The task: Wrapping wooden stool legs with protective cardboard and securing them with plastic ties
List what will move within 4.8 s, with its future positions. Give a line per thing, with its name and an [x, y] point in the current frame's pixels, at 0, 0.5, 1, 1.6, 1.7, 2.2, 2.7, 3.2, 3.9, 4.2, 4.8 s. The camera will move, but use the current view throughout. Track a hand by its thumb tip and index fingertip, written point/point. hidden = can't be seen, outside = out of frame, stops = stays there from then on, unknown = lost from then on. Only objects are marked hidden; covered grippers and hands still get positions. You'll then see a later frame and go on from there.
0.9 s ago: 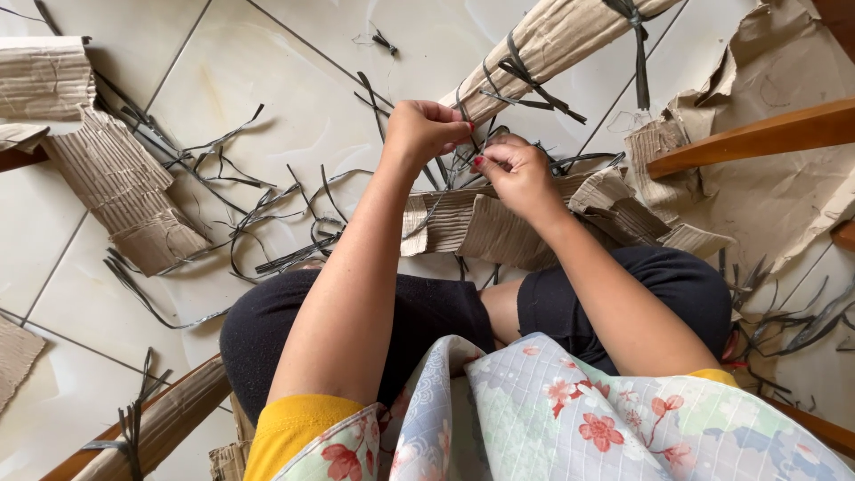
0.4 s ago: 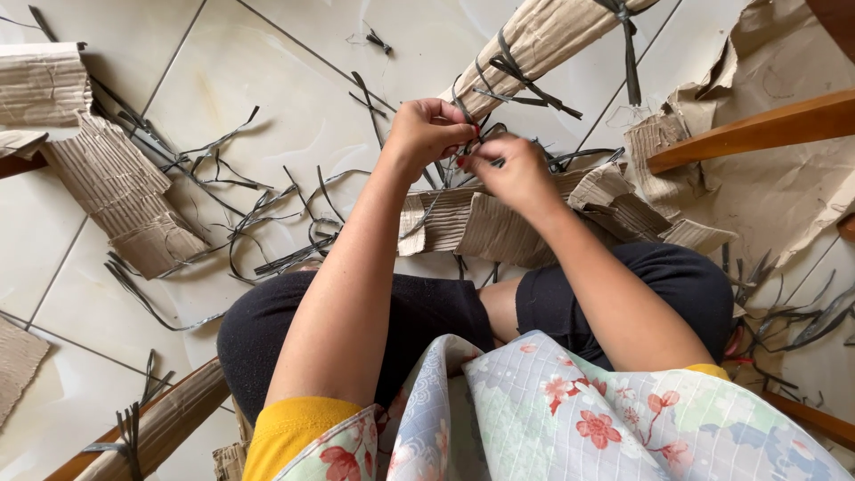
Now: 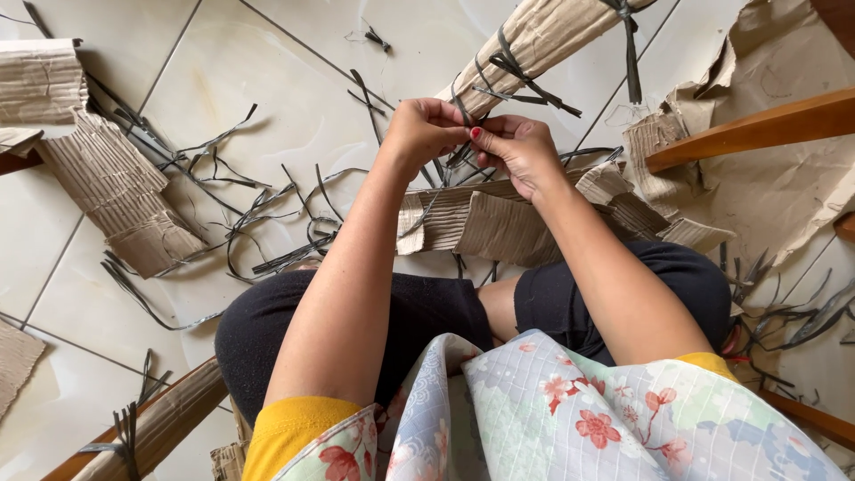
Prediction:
black plastic tie: [469, 126] [469, 123] [470, 122] [463, 121] [461, 122] [467, 113] [470, 111] [469, 108] [483, 113] [477, 121] [477, 124]
left hand: [473, 135]/[462, 124] [462, 125]/[454, 132] [465, 128]/[453, 116] [464, 120]/[462, 115] [459, 118]/[455, 118] [445, 94]/[437, 108] [445, 83]/[442, 97] [452, 93]/[445, 107] [471, 115]/[467, 116] stops
right hand: [471, 126]/[482, 131] [472, 129]/[483, 123] [476, 131]/[486, 120] [462, 143]/[475, 126] [458, 148]/[463, 133] [509, 119]/[496, 127] [484, 129]/[473, 131] [494, 114]/[483, 116] [499, 118]/[493, 136] [489, 134]/[482, 152] [481, 141]/[479, 157]

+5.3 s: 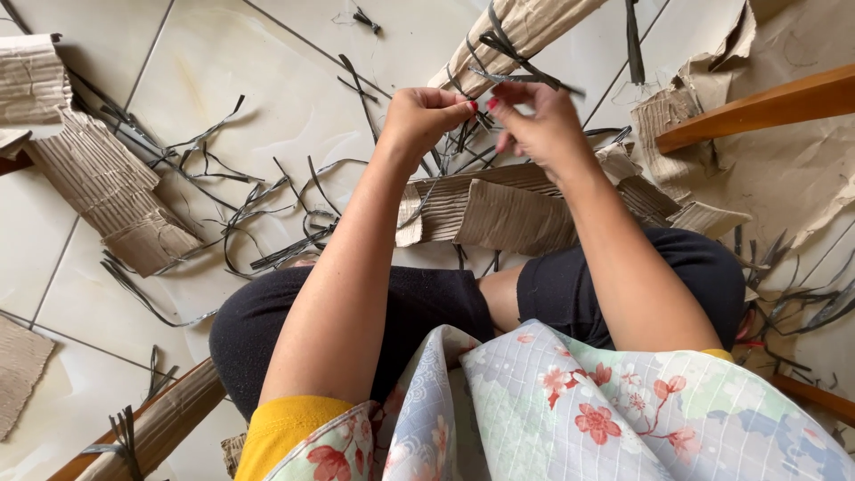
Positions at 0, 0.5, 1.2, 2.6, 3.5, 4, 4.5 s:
left hand: [469, 108]/[467, 110] [466, 107]/[460, 108] [461, 112]/[456, 120] [460, 109]/[469, 97] [458, 116]/[455, 118] [444, 99]/[444, 94] [437, 214]/[432, 187]
right hand: [491, 107]/[494, 98] [474, 121]/[474, 115] [477, 113]/[475, 102] [484, 113]/[506, 97] [481, 114]/[501, 97] [494, 111]/[507, 99] [558, 206]/[552, 189]

